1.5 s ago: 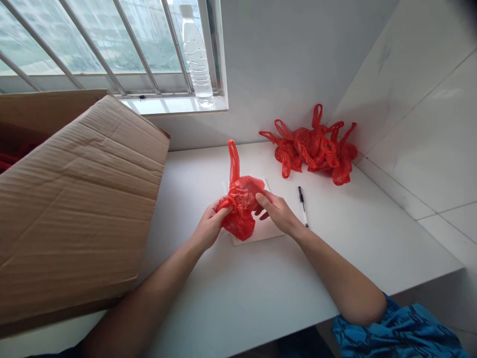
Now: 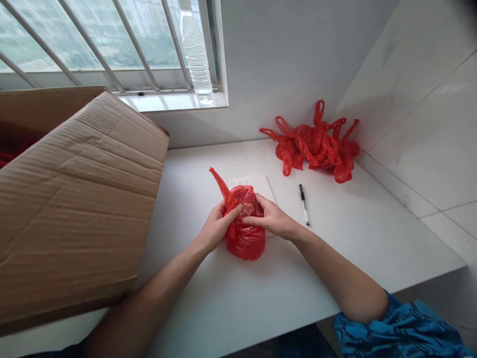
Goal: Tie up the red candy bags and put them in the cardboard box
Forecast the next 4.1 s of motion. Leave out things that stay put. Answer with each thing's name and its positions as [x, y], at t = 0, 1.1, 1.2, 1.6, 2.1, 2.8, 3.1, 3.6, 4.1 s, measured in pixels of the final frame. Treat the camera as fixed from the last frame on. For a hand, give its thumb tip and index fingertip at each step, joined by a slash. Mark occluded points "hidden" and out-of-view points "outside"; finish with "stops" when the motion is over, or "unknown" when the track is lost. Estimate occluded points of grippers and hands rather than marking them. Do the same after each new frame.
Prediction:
red plastic candy bag: [244, 221] [247, 214] [247, 215] [247, 218] [247, 218] [244, 219] [252, 212] [243, 211] [253, 203]
left hand: [244, 206]/[245, 203] [242, 205]/[239, 196] [239, 202]/[241, 199] [244, 207]/[242, 202] [235, 200]/[239, 200] [227, 196]/[239, 201] [247, 211]/[251, 208] [237, 202]/[240, 199] [243, 204]/[245, 200]
right hand: [243, 220]/[240, 203] [248, 205]/[245, 194] [249, 204]/[245, 194] [246, 207]/[247, 195] [249, 203]/[249, 195] [254, 198]/[251, 187] [261, 188]/[257, 176] [246, 209]/[245, 202] [265, 202]/[258, 188]

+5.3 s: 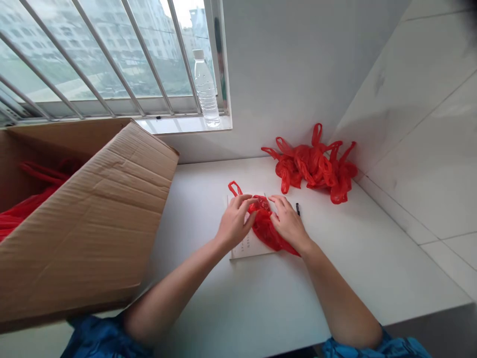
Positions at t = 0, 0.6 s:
left hand: [254, 213]/[258, 202] [267, 223]/[260, 201]
right hand: [274, 214]/[266, 200] [262, 221]/[256, 203]

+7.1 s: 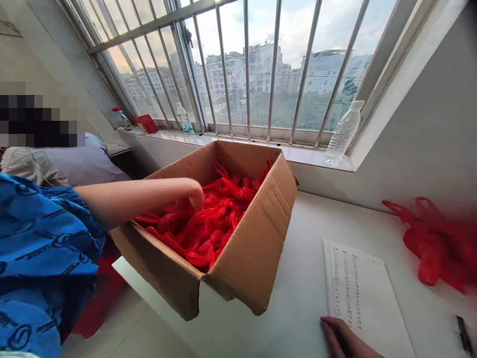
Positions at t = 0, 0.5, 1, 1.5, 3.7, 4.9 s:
red plastic candy bag: [431, 249] [431, 249] [448, 224] [401, 232] [378, 278] [359, 261]

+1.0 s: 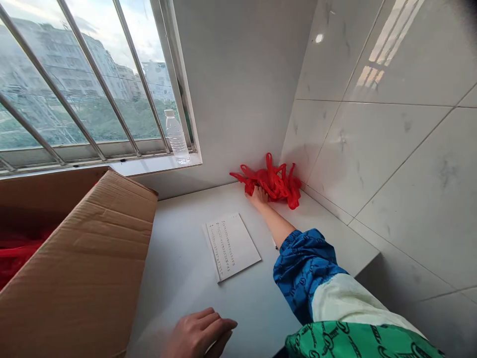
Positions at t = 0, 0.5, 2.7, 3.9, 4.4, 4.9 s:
red plastic candy bag: [253, 186] [235, 203] [232, 241] [223, 239] [227, 235] [224, 240]
right hand: [248, 194]/[254, 189] [241, 195]/[236, 192] [238, 223]/[230, 234] [232, 244]/[242, 243] [245, 227]/[246, 221] [236, 234]/[236, 235]

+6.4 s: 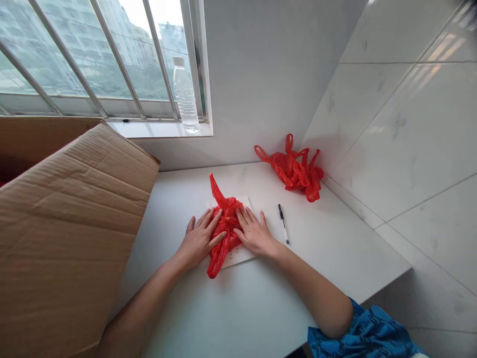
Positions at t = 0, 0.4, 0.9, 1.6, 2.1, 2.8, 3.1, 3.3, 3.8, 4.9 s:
red plastic candy bag: [227, 222] [229, 224] [228, 226] [230, 231] [226, 226] [231, 226] [230, 229] [234, 229] [232, 230] hidden
left hand: [225, 232]/[224, 211] [225, 233]/[224, 212] [226, 229]/[227, 220] [223, 228]/[222, 231] [217, 219]/[218, 215] [213, 217]/[213, 208] [214, 219]/[216, 209] [233, 238]/[231, 213] [232, 241]/[230, 217] unknown

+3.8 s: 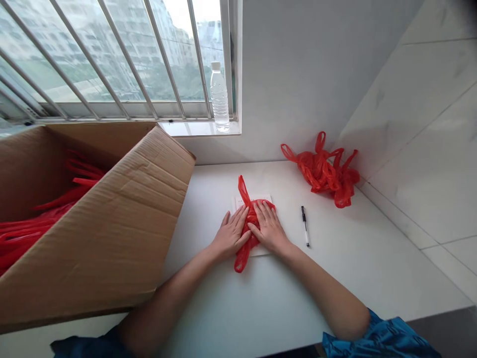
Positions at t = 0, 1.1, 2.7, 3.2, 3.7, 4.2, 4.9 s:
red plastic candy bag: [252, 221] outside hidden hidden hidden hidden hidden
red plastic candy bag: [309, 165] [309, 165] [309, 165] [309, 165] [298, 164] [251, 207] [255, 216]
right hand: [249, 223]/[253, 203] [257, 228]/[257, 224] [253, 216]/[248, 215] [289, 175]/[286, 170] [305, 158]/[300, 162] [269, 198]/[272, 208] [262, 213]/[261, 210]

